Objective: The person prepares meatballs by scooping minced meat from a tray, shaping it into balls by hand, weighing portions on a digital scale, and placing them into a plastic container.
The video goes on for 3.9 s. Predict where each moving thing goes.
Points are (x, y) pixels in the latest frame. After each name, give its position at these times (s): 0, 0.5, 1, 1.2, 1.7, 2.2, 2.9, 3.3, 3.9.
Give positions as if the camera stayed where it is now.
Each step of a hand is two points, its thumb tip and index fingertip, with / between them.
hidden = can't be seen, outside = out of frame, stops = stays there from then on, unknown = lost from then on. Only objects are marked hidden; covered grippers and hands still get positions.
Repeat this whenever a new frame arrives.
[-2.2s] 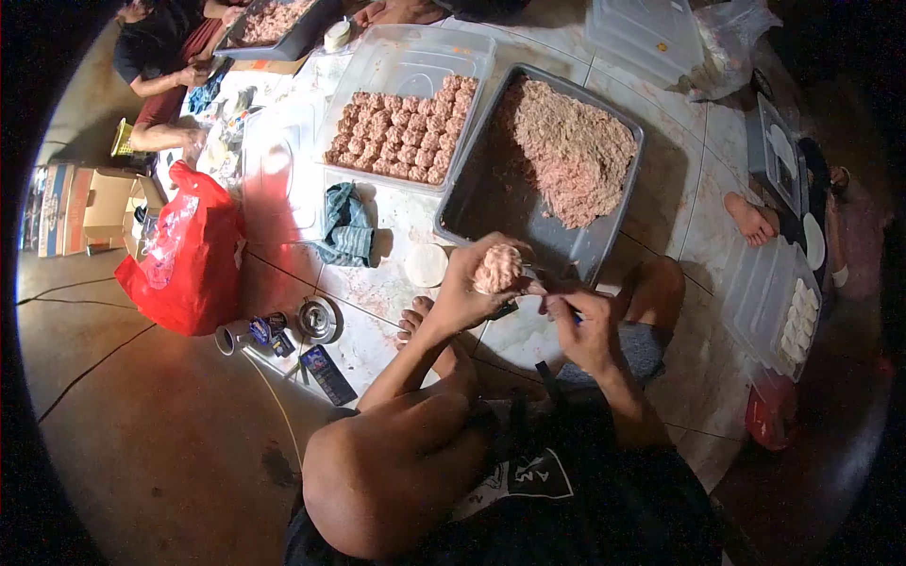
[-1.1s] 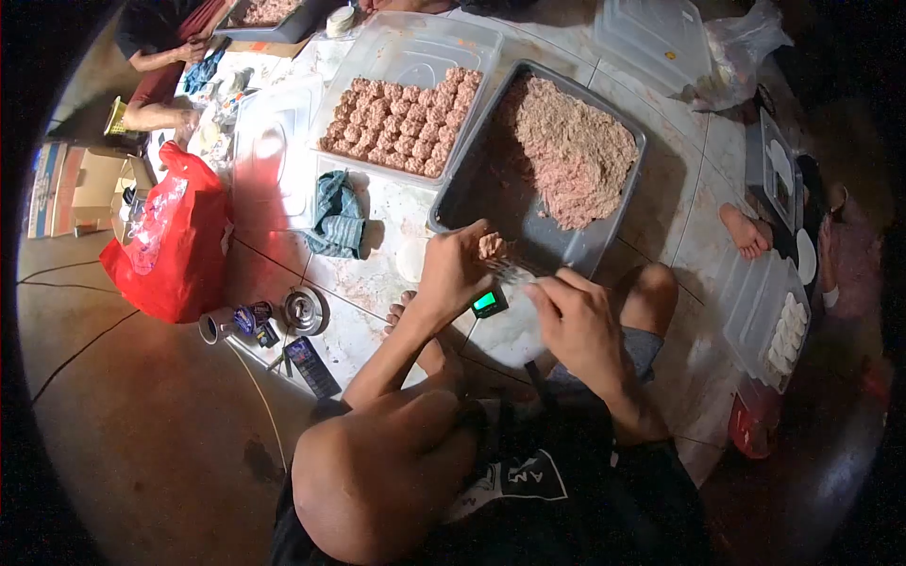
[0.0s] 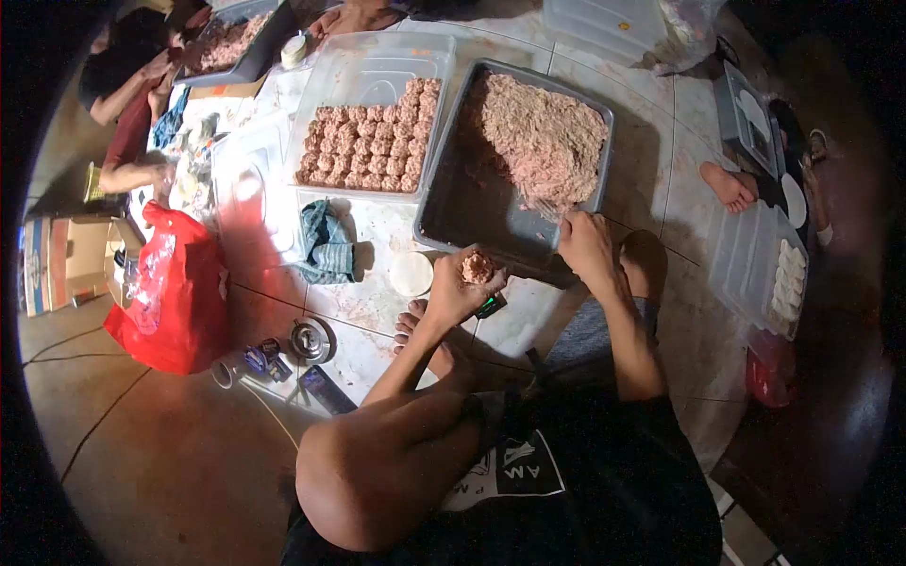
metal fork with blue handle: (555, 212) (575, 190) (515, 282) (545, 252) (542, 253) (539, 236) (518, 199) (519, 220) (516, 202)
minced meat dumpling: (477, 267) (476, 261) (491, 269) (493, 264) (485, 259) (462, 266) (410, 276) (466, 268) (472, 284)
left hand: (504, 272)/(493, 269) (501, 265)/(489, 265) (496, 279)/(491, 263) (514, 281)/(503, 262) (510, 278)/(497, 261) (485, 280)/(471, 271) (459, 284)/(436, 277) (408, 253)/(386, 231) (401, 271)/(403, 265)
right hand: (561, 218)/(564, 218) (583, 199)/(583, 195) (532, 296)/(538, 293) (567, 271)/(572, 267) (558, 268)/(566, 267) (570, 261)/(573, 249) (531, 218)/(529, 204) (469, 284)/(463, 263) (520, 219)/(524, 214)

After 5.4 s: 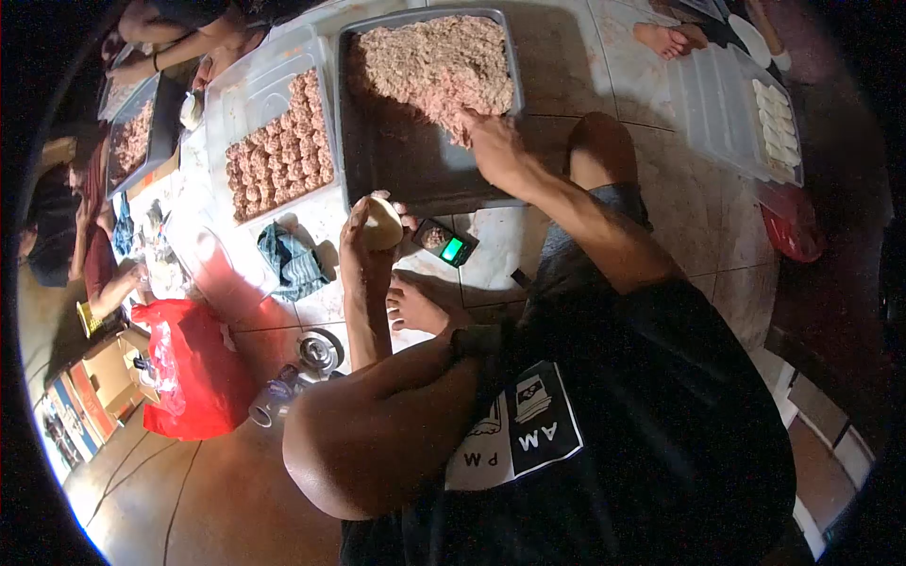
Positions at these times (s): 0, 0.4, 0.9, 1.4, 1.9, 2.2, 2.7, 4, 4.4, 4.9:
metal fork with blue handle: hidden (465, 147) (431, 202) (453, 150) (388, 190) (395, 201) (411, 171) (419, 190) (461, 194) (417, 202)
minced meat dumpling: (379, 224) (367, 224) (385, 213) (364, 219) (370, 192) (364, 199) (359, 203) (372, 214) (379, 206) (388, 209)
left hand: (358, 203)/(382, 195) (346, 211)/(363, 195) (393, 196)/(390, 191) (325, 208)/(358, 182) (316, 190)/(371, 163) (315, 205)/(364, 172) (307, 206)/(360, 169) (403, 214)/(389, 204) (406, 196)/(366, 178) (430, 210)/(404, 198)
right hand: (478, 147)/(466, 138) (482, 166)/(473, 158) (461, 204)/(458, 199) (468, 162)/(466, 152) (408, 196)/(396, 186) (421, 208)/(414, 199) (438, 182)/(432, 167) (432, 185)/(443, 179) (469, 193)/(466, 183) (444, 192)/(431, 185)

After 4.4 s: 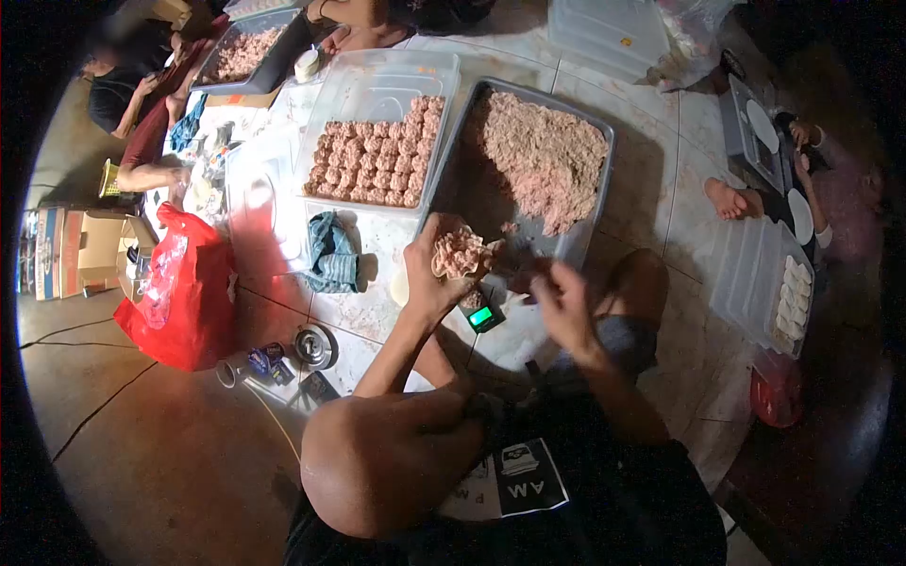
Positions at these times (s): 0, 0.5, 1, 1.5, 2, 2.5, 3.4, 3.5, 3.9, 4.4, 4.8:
metal fork with blue handle: (521, 275) (496, 268) (510, 286) (521, 287) (533, 261) (507, 262) (564, 173) (560, 200) (493, 261) (477, 290) (473, 281)
minced meat dumpling: (460, 255) (468, 261) (458, 236) (450, 257) (460, 240) (475, 249) (464, 261) (458, 255) (467, 263) (467, 266) (461, 268)
left hand: (485, 258)/(460, 226) (502, 279)/(484, 259) (510, 271)/(475, 232) (493, 264)/(468, 241) (499, 257)/(473, 251) (472, 258)/(467, 243) (495, 270)/(475, 260) (493, 267)/(472, 261) (492, 278)/(479, 270) (476, 284)/(463, 265) (485, 281)/(467, 263)
right hand: (530, 277)/(529, 268) (524, 272)/(516, 261) (529, 293)/(521, 277) (536, 285)/(532, 276) (546, 272)/(543, 263) (529, 269)/(535, 276) (567, 188)/(570, 177) (570, 205)/(574, 198) (516, 267)/(520, 260) (501, 296)/(508, 291) (496, 291)/(501, 284)

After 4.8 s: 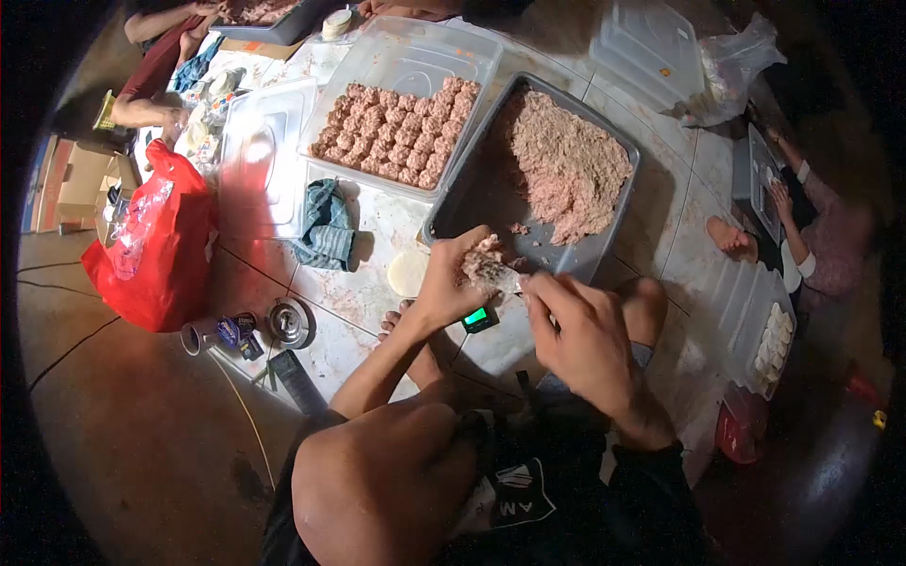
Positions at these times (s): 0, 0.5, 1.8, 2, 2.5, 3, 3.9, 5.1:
metal fork with blue handle: (510, 280) (530, 280) (551, 253) (553, 237) (544, 236) (552, 267) (519, 277) (493, 282)
minced meat dumpling: (483, 263) (473, 254) (434, 265) (465, 236) (452, 276) (443, 271) (438, 274) (456, 263)
left hand: (507, 281)/(490, 258) (502, 269)/(486, 245) (472, 279)/(452, 285) (485, 268)/(464, 261) (493, 288)/(474, 286) (480, 280)/(465, 269) (492, 293)/(480, 269) (477, 288)/(473, 267)
right hand: (534, 295)/(540, 288) (557, 298)/(562, 294) (560, 263)/(560, 250) (563, 244)/(563, 229) (552, 251)/(554, 250) (568, 271)/(569, 270) (544, 288)/(549, 282) (522, 292)/(528, 285)

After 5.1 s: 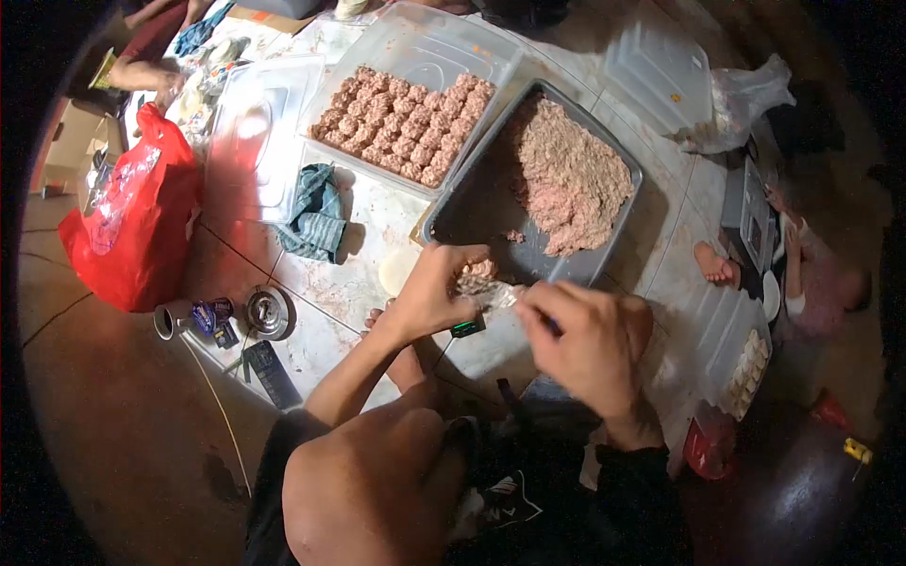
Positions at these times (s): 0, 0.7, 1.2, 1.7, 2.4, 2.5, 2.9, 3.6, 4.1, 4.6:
metal fork with blue handle: (503, 294) (520, 243) (520, 243) (520, 243) (520, 243) (520, 243) (520, 243) (520, 243) (529, 230) (602, 222)
minced meat dumpling: hidden (453, 304) (461, 141) (466, 49) (491, 77) stops
minced meat dumpling: (477, 275) (411, 281) (440, 314) (444, 304) (450, 289) (457, 303) (471, 199) (489, 74) (499, 65) (499, 65)
left hand: (482, 298)/(478, 275) (442, 265)/(418, 279) (455, 339)/(453, 315) (474, 324)/(466, 288) (435, 353)/(415, 348) (435, 353)/(414, 348) (434, 351)/(418, 348) (436, 345)/(412, 345) (416, 283)/(404, 262) (424, 285)/(418, 266)
right hand: (538, 310)/(543, 303) (495, 275)/(495, 258) (527, 264)/(524, 243) (449, 56)/(467, 52) (475, 237)/(460, 223) (480, 327)/(461, 302) (460, 319)/(448, 310) (505, 65)/(491, 66) (516, 251)/(530, 240) (610, 245)/(608, 231)

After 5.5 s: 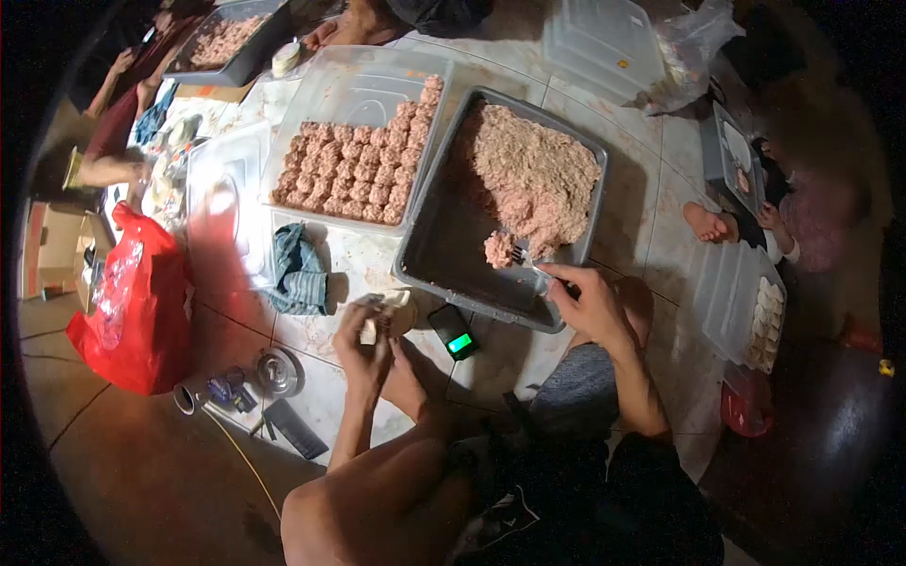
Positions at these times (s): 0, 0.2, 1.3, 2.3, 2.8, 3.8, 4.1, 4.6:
metal fork with blue handle: (538, 265) (522, 277) (440, 290) (506, 280) (497, 317) (508, 326) (510, 329) (506, 291)
minced meat dumpling: (374, 323) (357, 294) (413, 278) (465, 284) (433, 290) (448, 290) (423, 283) (448, 270)
left hand: (382, 314)/(377, 306) (328, 279)/(357, 268) (351, 253)/(425, 246) (477, 292)/(451, 256) (485, 303)/(452, 273) (483, 299)/(450, 280) (480, 304)/(452, 277) (450, 279)/(434, 262)
right hand: (553, 282)/(544, 261) (548, 296)/(533, 273) (475, 321)/(455, 287) (509, 306)/(498, 292) (518, 313)/(507, 301) (508, 323)/(500, 311) (525, 335)/(513, 325) (519, 307)/(519, 305)

